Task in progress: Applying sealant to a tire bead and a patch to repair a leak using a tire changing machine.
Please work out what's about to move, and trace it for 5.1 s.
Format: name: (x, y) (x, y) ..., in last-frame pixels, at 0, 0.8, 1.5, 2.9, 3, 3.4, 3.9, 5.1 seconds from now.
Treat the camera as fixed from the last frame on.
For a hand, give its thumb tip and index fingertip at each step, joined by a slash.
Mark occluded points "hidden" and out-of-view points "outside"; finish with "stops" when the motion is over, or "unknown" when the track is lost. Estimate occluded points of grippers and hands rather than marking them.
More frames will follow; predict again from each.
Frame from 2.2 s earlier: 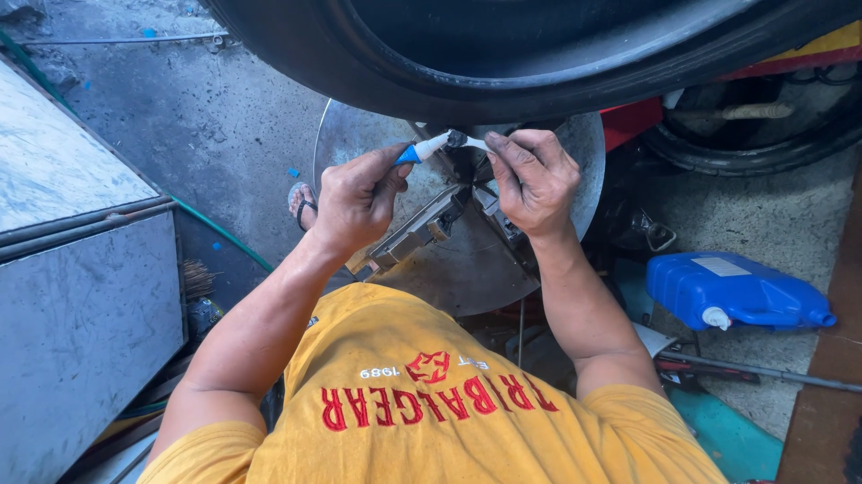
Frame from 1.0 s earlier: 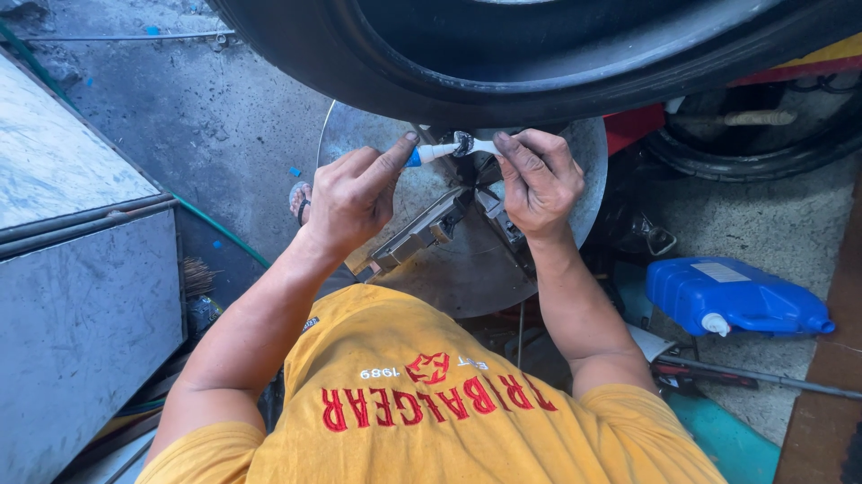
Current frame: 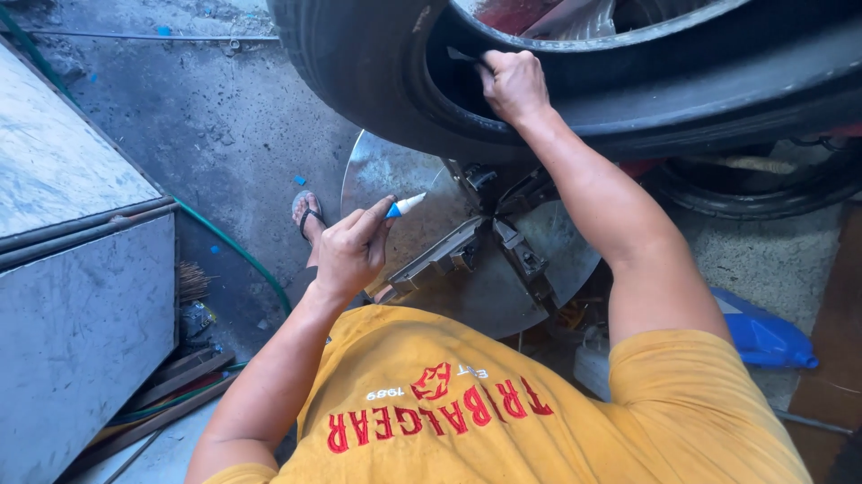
small white applicator spatula: (466, 58) (468, 58) (465, 52) (480, 65) (481, 68) (478, 65) (488, 69) (481, 67)
right hand: (478, 66)/(490, 74) (484, 76)/(499, 68) (468, 64)/(476, 76) (496, 84)/(506, 82) (495, 81)/(493, 90) (500, 82)/(505, 86) (519, 69)/(518, 76) (506, 62)/(510, 72)

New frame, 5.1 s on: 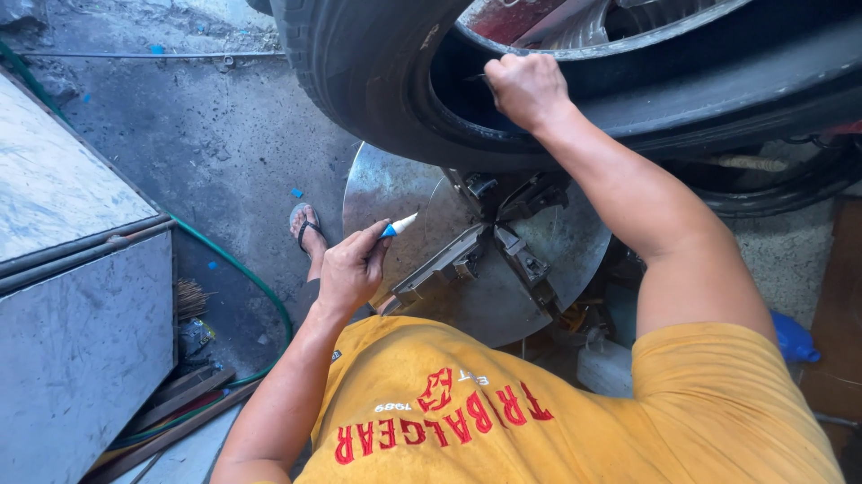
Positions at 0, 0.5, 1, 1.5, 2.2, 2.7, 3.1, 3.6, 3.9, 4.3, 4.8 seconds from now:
small white applicator spatula: (477, 77) (483, 79) (488, 80) (493, 74) (475, 82) (494, 70) (471, 76) (482, 78) (491, 69) (479, 75) (487, 75)
right hand: (502, 71)/(506, 80) (500, 68)/(489, 69) (508, 80)/(507, 85) (499, 69)/(513, 84) (474, 73)/(494, 84) (495, 69)/(512, 81) (480, 59)/(483, 73) (483, 74)/(499, 85) (491, 67)/(508, 81) (479, 75)/(499, 84) (488, 80)/(507, 92)

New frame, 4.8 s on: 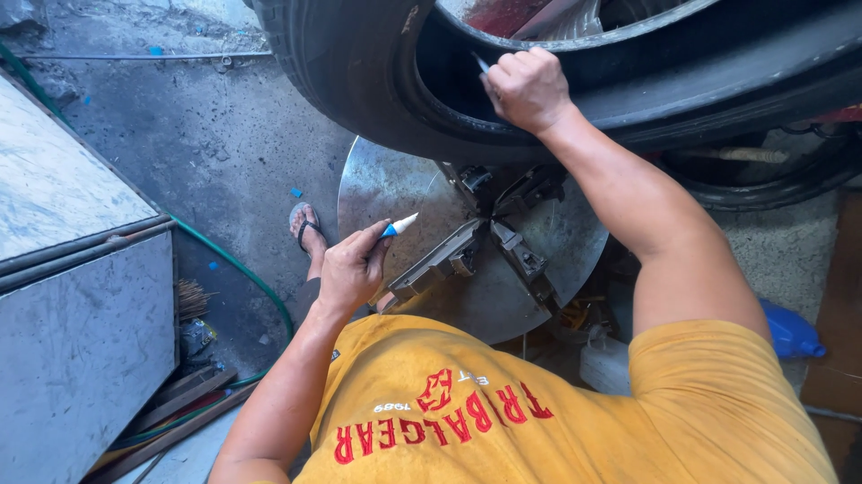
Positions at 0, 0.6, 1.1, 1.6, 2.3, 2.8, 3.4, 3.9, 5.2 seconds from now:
small white applicator spatula: (482, 65) (503, 67) (461, 65) (457, 53) (447, 50) (473, 70) (462, 67) (475, 67) hidden
right hand: (483, 70)/(503, 81) (508, 75)/(521, 79) (470, 77)/(484, 84) (480, 81)/(487, 81) (473, 75)/(479, 77) (487, 83)/(488, 84) (478, 84)/(481, 82) (494, 84)/(497, 86) (500, 71)/(497, 77)

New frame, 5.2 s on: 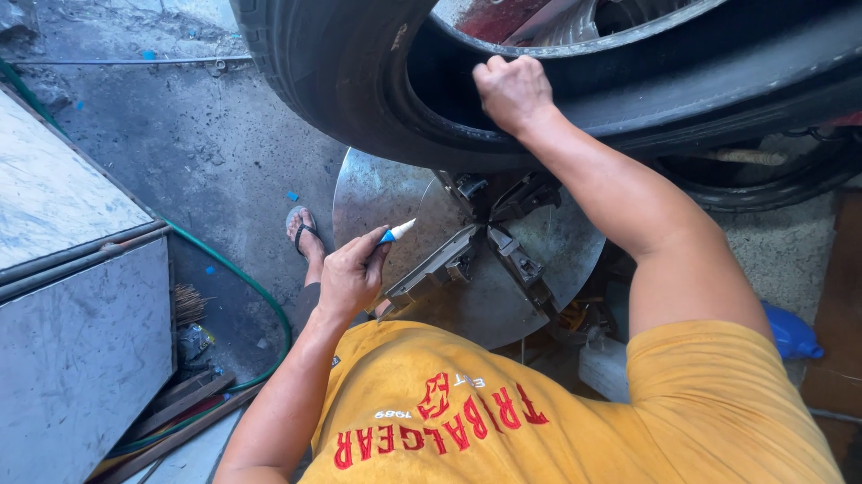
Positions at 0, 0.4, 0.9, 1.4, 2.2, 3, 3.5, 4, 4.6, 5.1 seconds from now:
right hand: (495, 78)/(492, 85) (492, 73)/(483, 72) (490, 74)/(480, 74) (484, 68)/(479, 71) (473, 70)/(468, 73) (468, 73)/(484, 79) (485, 70)/(495, 79) (493, 80)/(490, 87) (487, 82)/(483, 84) (466, 71)/(479, 81)

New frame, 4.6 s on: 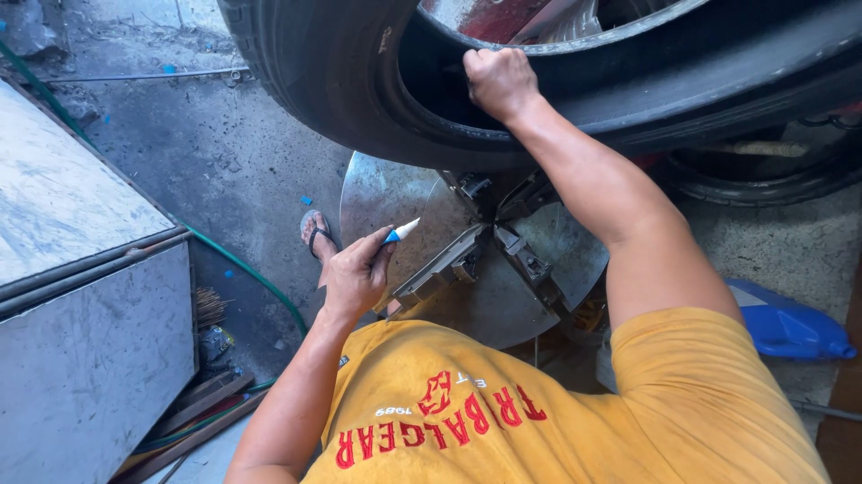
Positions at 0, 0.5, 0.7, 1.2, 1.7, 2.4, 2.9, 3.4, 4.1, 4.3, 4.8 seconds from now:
blue sealant tube with white nozzle: (393, 235) (394, 236) (390, 237) (390, 237) (422, 234) (436, 244) (371, 247) (377, 288) (413, 283) stops
small white applicator spatula: hidden hidden hidden hidden (608, 184) (570, 311) (481, 310) (475, 323) (530, 320) (543, 314) (549, 298)
left hand: (390, 247)/(388, 228) (390, 246)/(389, 228) (388, 246)/(387, 228) (389, 247)/(387, 228) (419, 244)/(423, 230) (437, 242)/(442, 241) (377, 254)/(385, 244) (384, 296)/(388, 289) (424, 311)/(417, 285) (427, 308)/(420, 287) (426, 298)/(418, 291)
right hand: (488, 76)/(485, 78) (467, 66)/(480, 75) (478, 59)/(483, 73) (486, 61)/(489, 73) (613, 193)/(607, 198) (570, 324)/(582, 317) (478, 324)/(481, 325) (478, 340)/(482, 341) (524, 338)/(533, 337) (536, 329)/(545, 318) (539, 315)/(540, 293)

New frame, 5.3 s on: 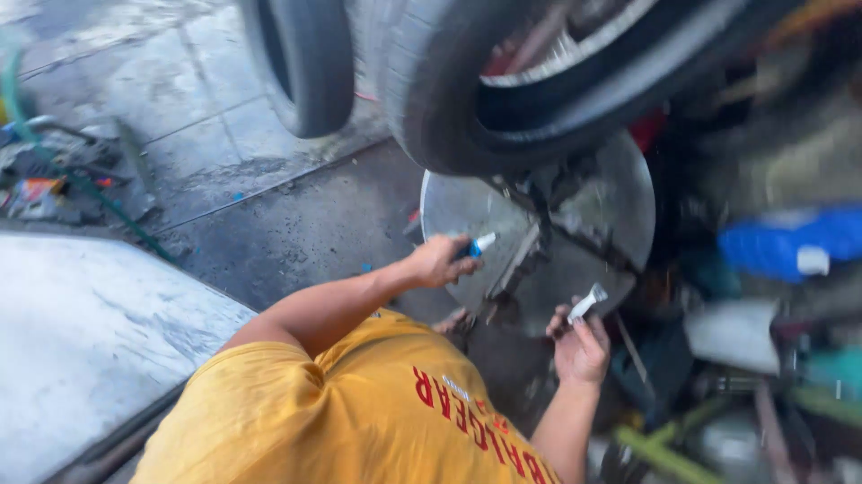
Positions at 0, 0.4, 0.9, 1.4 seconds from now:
blue sealant tube with white nozzle: (471, 249) (482, 242) (482, 223) (484, 215)
small white applicator spatula: (586, 304) (577, 351) (630, 434) outside
left hand: (479, 263)/(469, 264) (493, 256)/(471, 249) (490, 234)/(474, 220) (485, 226)/(484, 211)
right hand: (576, 316)/(575, 296) (567, 362)/(568, 348) (617, 438)/(618, 425) outside

